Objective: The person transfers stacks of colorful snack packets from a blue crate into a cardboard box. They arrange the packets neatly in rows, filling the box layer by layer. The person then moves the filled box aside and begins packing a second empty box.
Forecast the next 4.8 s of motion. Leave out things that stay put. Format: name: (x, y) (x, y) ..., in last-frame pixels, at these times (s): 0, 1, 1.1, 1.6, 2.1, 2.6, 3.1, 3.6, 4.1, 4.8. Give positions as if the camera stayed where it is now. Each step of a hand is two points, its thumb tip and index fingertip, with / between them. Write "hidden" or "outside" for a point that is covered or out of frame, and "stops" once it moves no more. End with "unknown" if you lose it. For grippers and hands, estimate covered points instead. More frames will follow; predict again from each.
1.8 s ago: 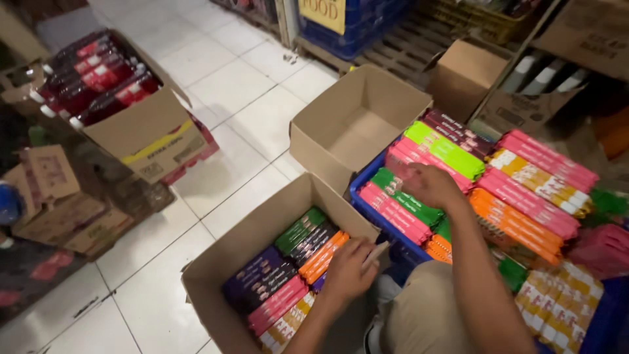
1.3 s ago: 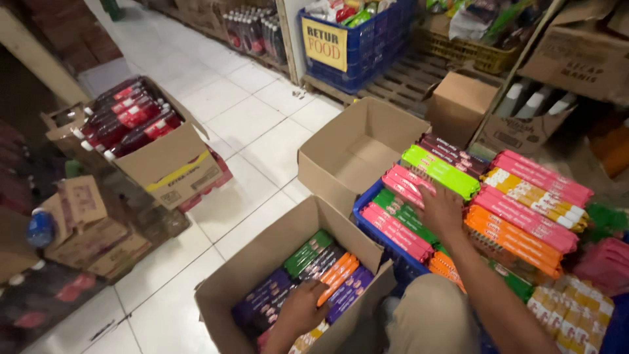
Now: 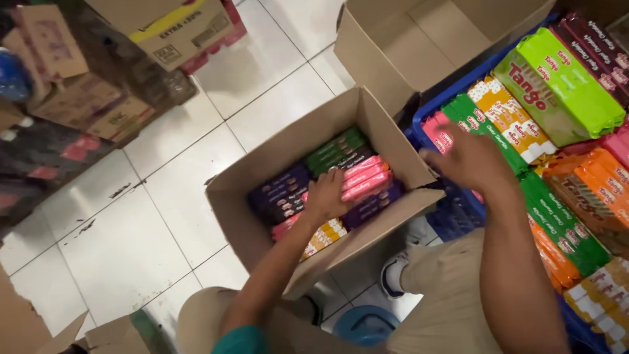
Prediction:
pink wafer packet stack: (356, 182) (389, 200) (389, 199) (380, 201) stops
orange wafer packet stack: (592, 195) (592, 195) (592, 195) (592, 195) (592, 188) (575, 176) (580, 181) (417, 179) (356, 168) (373, 176)
left hand: (357, 206)/(343, 177) (379, 217)/(376, 190) (385, 211)/(378, 183) (402, 205)/(418, 192) (412, 222)/(424, 210) (451, 236)/(458, 215) (439, 234)/(451, 205) (435, 212)/(427, 160) (353, 188)/(337, 168) (381, 192)/(362, 166)
right hand: (421, 158)/(433, 133) (420, 166)/(422, 139) (425, 164)/(427, 139) (440, 173)/(442, 145) (585, 217)/outside (582, 222)/(623, 185) (595, 233)/outside (440, 212)/(432, 135) (421, 151)/(434, 99) (416, 148)/(416, 107)

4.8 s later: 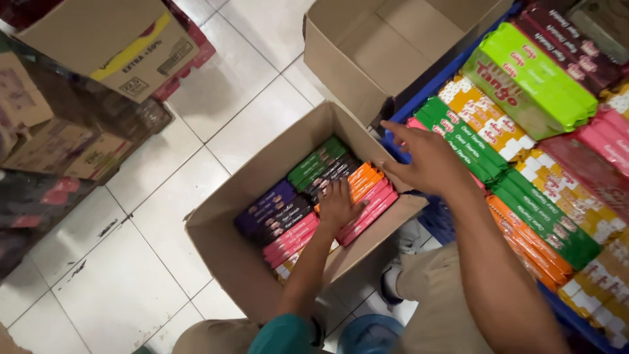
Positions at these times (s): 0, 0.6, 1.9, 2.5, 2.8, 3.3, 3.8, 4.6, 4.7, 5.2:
orange wafer packet stack: (356, 187) (347, 202) stops
pink wafer packet stack: (593, 157) (593, 157) (595, 186) (355, 178) (319, 161) (335, 165) (334, 186) stops
lime green wafer packet stack: (529, 82) (529, 82) (529, 82) (529, 82) (529, 82) (529, 82) (529, 82) (502, 83) (502, 83) (413, 138)
left hand: (366, 202)/(345, 178) (494, 260)/(496, 239) (510, 286)/(514, 249) (358, 203)/(358, 153) (317, 186)/(307, 151) (341, 183)/(326, 163) (354, 202)/(345, 175) (345, 237)/(344, 215) (340, 239)/(338, 216) (351, 218)/(342, 167)
right hand: (387, 166)/(382, 123) (482, 149)/(497, 119) (606, 239)/outside (378, 204)/(355, 131) (389, 169)/(391, 118) (385, 161)/(384, 126) (425, 143)/(435, 109) (510, 131)/(543, 70) (510, 132)/(546, 73) (455, 166)/(449, 119)

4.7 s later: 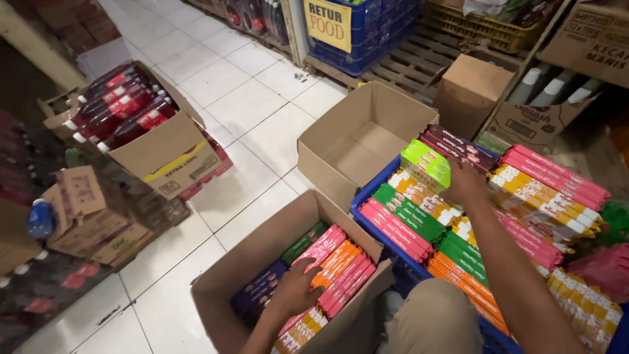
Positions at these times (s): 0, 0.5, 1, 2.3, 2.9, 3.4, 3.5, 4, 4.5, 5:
lime green wafer packet stack: (428, 165) (367, 199) (307, 226) (303, 235) stops
dark brown wafer packet stack: (459, 148) (459, 148) (459, 148) (459, 148) (446, 145) (444, 143) (441, 140) (384, 172) (303, 261) (283, 316)
left hand: (322, 288)/(321, 268) (324, 252)/(314, 210) (306, 249)/(296, 216) (352, 231)/(348, 220) (380, 248)/(381, 223) (374, 253)/(379, 222) (372, 254)/(379, 223) (389, 250)/(382, 246) (307, 281)/(299, 244) (300, 328)/(279, 305)
right hand: (441, 196)/(451, 157) (398, 214)/(386, 182) (336, 224)/(333, 185) (355, 208)/(356, 192) (448, 167)/(461, 140) (447, 168)/(459, 145) (441, 162)/(459, 144) (405, 192)/(403, 151) (321, 277)/(289, 227) (309, 265)/(300, 217)

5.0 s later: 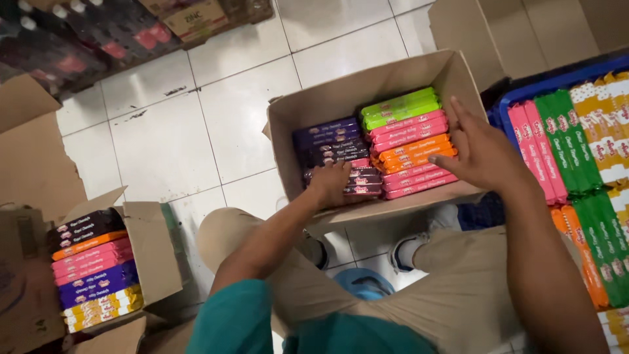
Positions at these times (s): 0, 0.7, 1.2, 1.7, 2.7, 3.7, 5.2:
yellow and white wafer packet stack: outside outside outside outside (557, 162) (340, 159) (361, 164)
left hand: (362, 203)/(348, 171) (348, 190)/(351, 176) (475, 218)/(492, 207) (586, 287)/(604, 280) (521, 204)/(594, 132) (334, 172)/(334, 149) (502, 220)/(512, 201)
right hand: (430, 161)/(451, 95) (433, 157)/(442, 113) (604, 199)/outside outside (565, 201)/outside (478, 147)/(502, 105) (599, 204)/(628, 178)

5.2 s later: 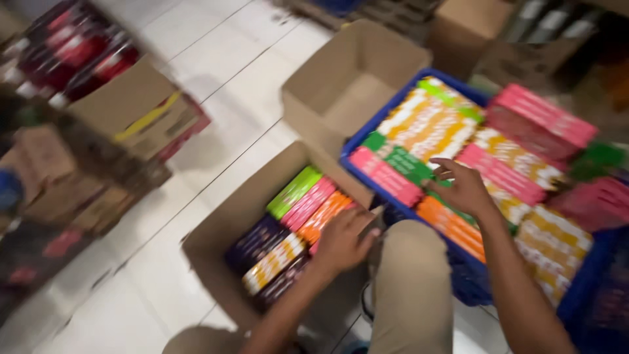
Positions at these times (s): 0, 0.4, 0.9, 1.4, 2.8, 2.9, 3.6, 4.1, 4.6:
pink wafer packet stack: (541, 122) (530, 115) (520, 115) (389, 158) (270, 224) (277, 212) (256, 234) stops
pink wafer packet stack: (593, 204) (593, 204) (593, 204) (593, 204) (593, 204) (593, 204) (593, 204) (593, 204) (583, 194)
left hand: (377, 231)/(375, 215) (475, 246)/(466, 225) (477, 242)/(460, 229) (442, 237)/(444, 219) (274, 241)/(269, 211) (283, 226)/(278, 199) (309, 218)/(308, 203) (456, 248)/(463, 229) (459, 246)/(455, 227)
right hand: (430, 186)/(432, 162) (535, 134)/(560, 105) (526, 134)/(541, 114) (420, 181)/(415, 138) (330, 196)/(334, 170) (335, 192)/(339, 170) (321, 193)/(319, 168) (518, 198)/(542, 193) (561, 180)/(605, 176)

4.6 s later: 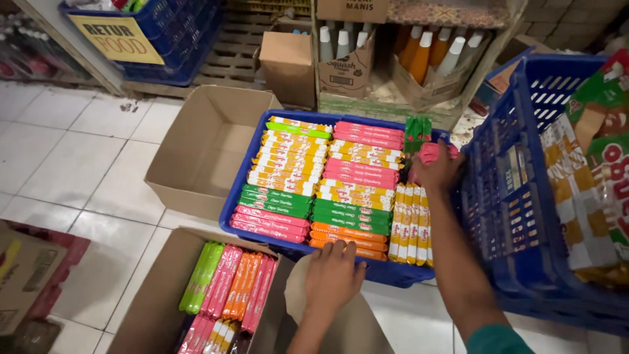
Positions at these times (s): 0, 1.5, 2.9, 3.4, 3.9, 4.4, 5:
pink wafer packet stack: (436, 157) (174, 268) (176, 353) (166, 347) stops
dark green wafer packet stack: (418, 133) (418, 133) (418, 133) (418, 133) (418, 133) (409, 134) (404, 141)
left hand: (363, 265)/(352, 249) (162, 318)/(125, 284) outside/(154, 340) (237, 289)/(228, 267) (335, 278)/(335, 261) (349, 260)/(340, 246) (338, 264)/(327, 243)
right hand: (415, 157)/(440, 139) (158, 265)/(153, 233) (170, 287)/(171, 266) (199, 265)/(188, 245) (377, 173)/(396, 150) (393, 145)/(409, 128) (416, 131)/(439, 111)

